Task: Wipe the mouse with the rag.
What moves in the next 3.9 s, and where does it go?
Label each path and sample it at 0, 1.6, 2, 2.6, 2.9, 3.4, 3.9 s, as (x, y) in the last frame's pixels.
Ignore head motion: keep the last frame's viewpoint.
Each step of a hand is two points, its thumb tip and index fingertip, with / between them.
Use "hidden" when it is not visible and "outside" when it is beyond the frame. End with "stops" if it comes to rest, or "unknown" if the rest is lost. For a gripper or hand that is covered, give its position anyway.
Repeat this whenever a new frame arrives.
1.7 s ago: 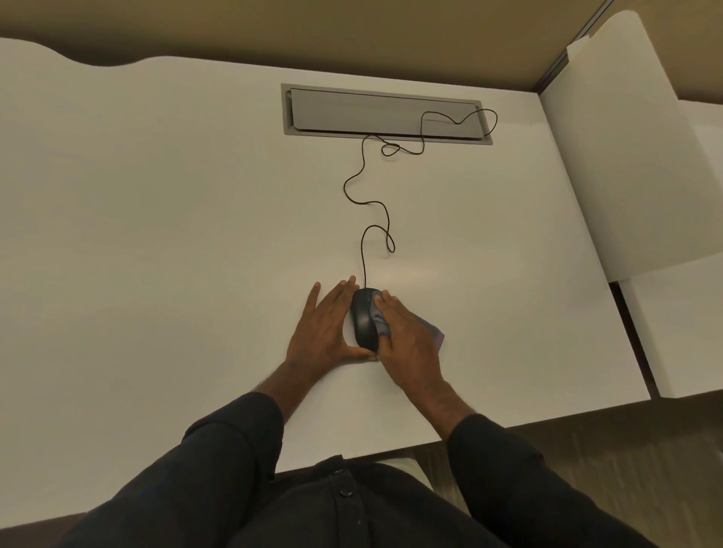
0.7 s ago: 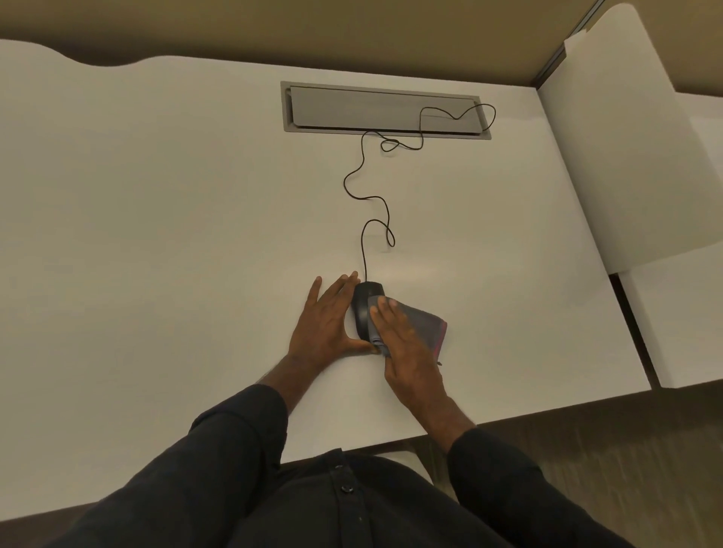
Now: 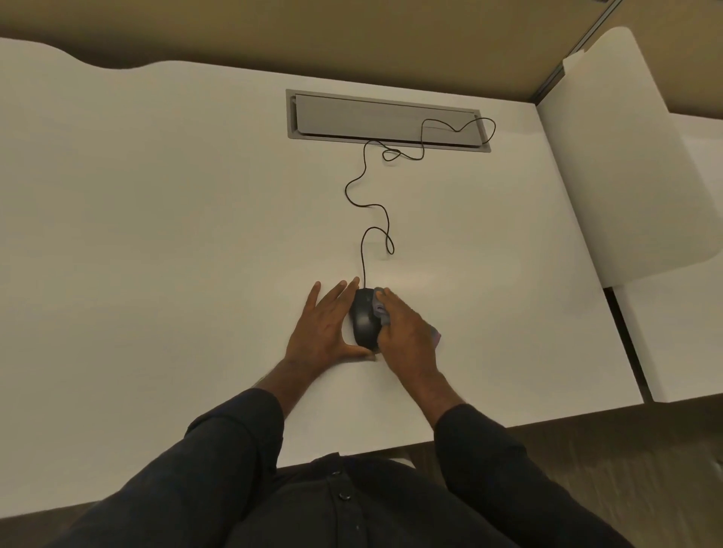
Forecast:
gray rag with pink trim: (404, 323) (398, 318) (400, 311) (409, 333) (408, 313) (410, 346) (412, 316)
left hand: (381, 356)/(356, 282) (369, 338)/(360, 288) (382, 351)/(352, 281) stops
right hand: (384, 321)/(384, 295) (346, 332)/(354, 274) (366, 303)/(376, 256) (383, 334)/(380, 300) (377, 310)/(377, 284) (378, 351)/(386, 322) (381, 317)/(381, 282)

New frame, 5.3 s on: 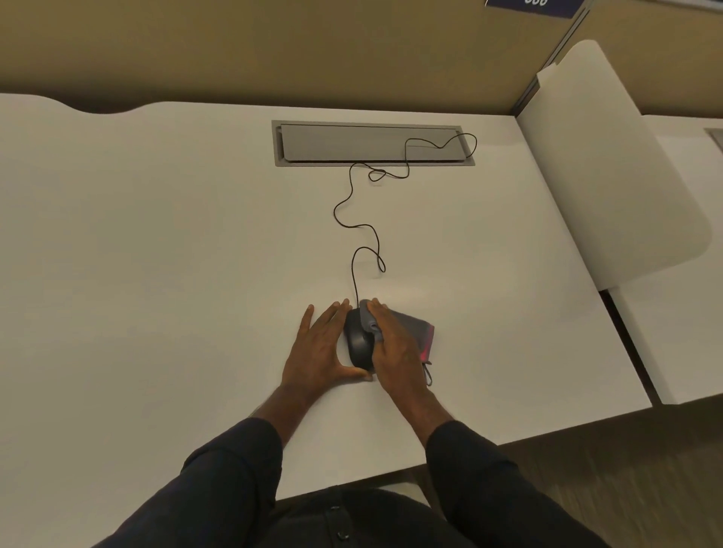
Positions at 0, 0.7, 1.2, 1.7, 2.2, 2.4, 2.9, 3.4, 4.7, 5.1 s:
gray rag with pink trim: (404, 332) (395, 343) (402, 376) (405, 350) (394, 322) (394, 326) (394, 328) (403, 324) (404, 409) (396, 350)
right hand: (375, 331)/(378, 305) (364, 371)/(348, 335) (378, 398)/(368, 363) (378, 354)/(380, 324) (352, 331)/(352, 299) (343, 344)/(349, 302) (346, 345)/(346, 308) (370, 322)/(369, 303) (373, 414)/(375, 376) (383, 360)/(386, 323)

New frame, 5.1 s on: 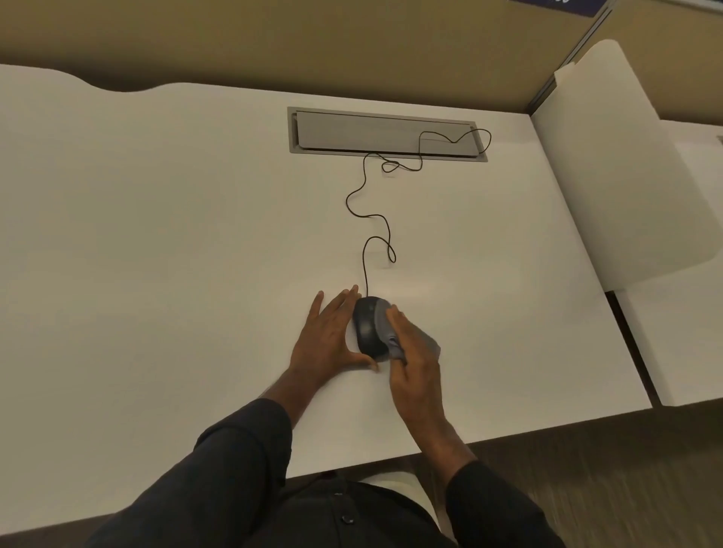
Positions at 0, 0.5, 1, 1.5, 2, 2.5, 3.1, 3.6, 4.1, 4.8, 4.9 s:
gray rag with pink trim: (406, 338) (398, 348) (410, 358) (438, 364) (422, 372) (423, 346) (415, 311) (408, 312) (404, 314) (401, 322) (400, 324)
left hand: (384, 362)/(357, 291) (379, 348)/(355, 290) (380, 359)/(355, 290) stops
right hand: (392, 347)/(397, 311) (378, 375)/(361, 344) (399, 387)/(374, 359) (423, 394)/(403, 359) (392, 403)/(392, 359) (399, 355)/(400, 324) (375, 305)/(372, 293) (363, 327)/(361, 288) (357, 324)/(358, 285) (360, 327)/(365, 291) (368, 321)/(373, 291)

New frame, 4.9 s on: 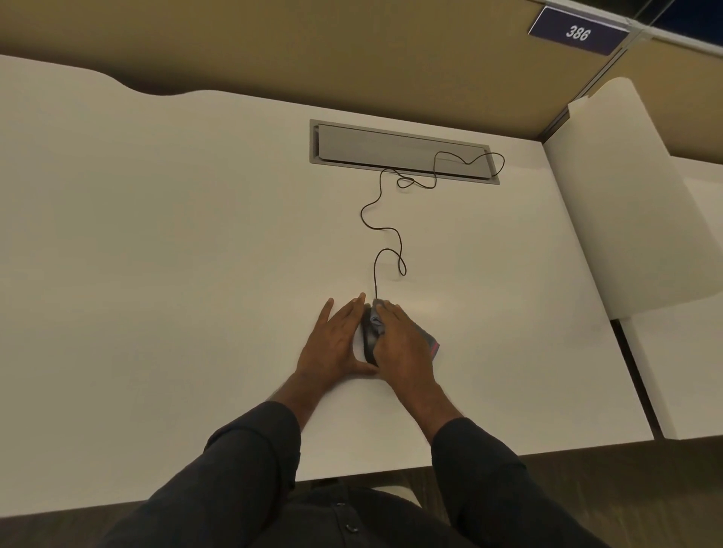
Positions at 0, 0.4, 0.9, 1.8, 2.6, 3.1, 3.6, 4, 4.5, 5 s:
gray rag with pink trim: (408, 336) (414, 350) (419, 391) (414, 333) (408, 359) (424, 386) (429, 351) (414, 326) (412, 341) (412, 372)
left hand: (390, 372)/(367, 302) (390, 374)/(366, 301) (390, 371)/(366, 301) (390, 371)/(368, 300) (385, 355)/(366, 303) (389, 372)/(366, 300) (388, 373)/(367, 299) (391, 372)/(369, 297) (388, 370)/(368, 303) (385, 367)/(366, 301)
right hand: (376, 330)/(383, 302) (394, 343)/(400, 318) (378, 406)/(398, 355) (375, 319)/(383, 299) (379, 385)/(366, 352) (391, 408)/(392, 369) (399, 349)/(406, 321) (379, 323)/(381, 299) (379, 370)/(370, 336) (386, 404)/(370, 370)

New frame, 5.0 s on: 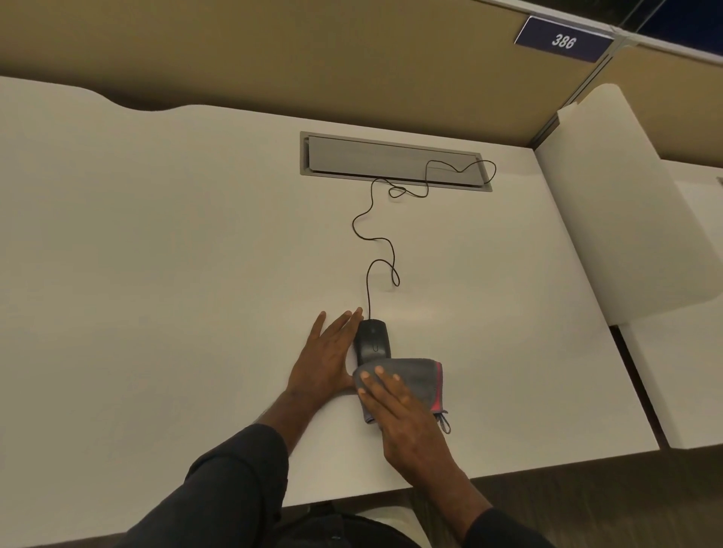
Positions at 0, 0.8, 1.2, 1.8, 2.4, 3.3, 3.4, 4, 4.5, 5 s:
gray rag with pink trim: (407, 386) (420, 401) (425, 401) (428, 352) (420, 326) (428, 406) (427, 409) (399, 406) (407, 385) (400, 357)
right hand: (381, 421)/(364, 385) (395, 434)/(384, 394) (394, 419)/(393, 385) (396, 360)/(395, 334) (395, 334)/(380, 311) (396, 394)/(392, 388) (389, 408)/(390, 375) (397, 402)/(404, 384) (367, 416)/(368, 376) (340, 393)/(358, 343)

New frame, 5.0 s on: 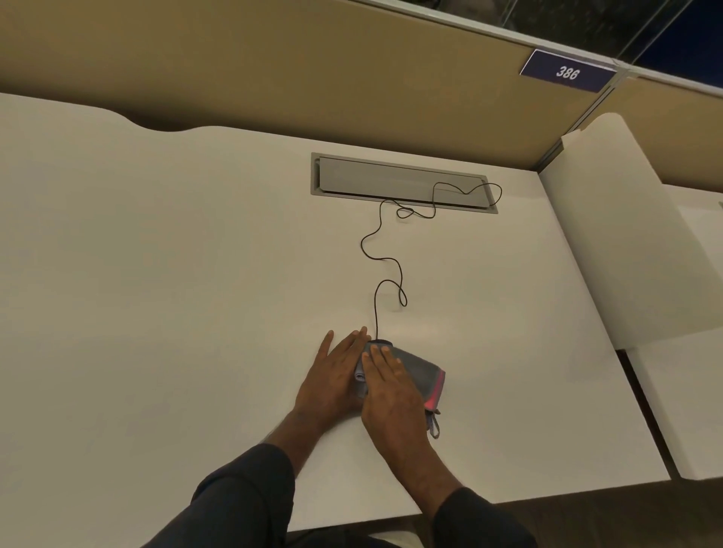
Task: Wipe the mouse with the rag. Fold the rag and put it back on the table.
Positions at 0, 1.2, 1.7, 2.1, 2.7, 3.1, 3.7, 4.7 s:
gray rag with pink trim: (408, 379) (418, 375) (423, 398) (426, 401) (435, 418) (429, 418) (454, 418) (528, 326)
left hand: (385, 397)/(374, 336) (391, 411)/(368, 333) (389, 411)/(367, 331) (389, 412)/(366, 331) (389, 413)/(367, 330) (389, 417)/(369, 331) (393, 394)/(360, 322) (515, 302)/(511, 310)
right hand: (347, 415)/(366, 363) (397, 360)/(402, 338) (400, 394)/(412, 380) (403, 394)/(413, 382) (408, 410)/(417, 401) (416, 411)/(420, 401) (466, 395)/(459, 373) (521, 321)/(526, 288)

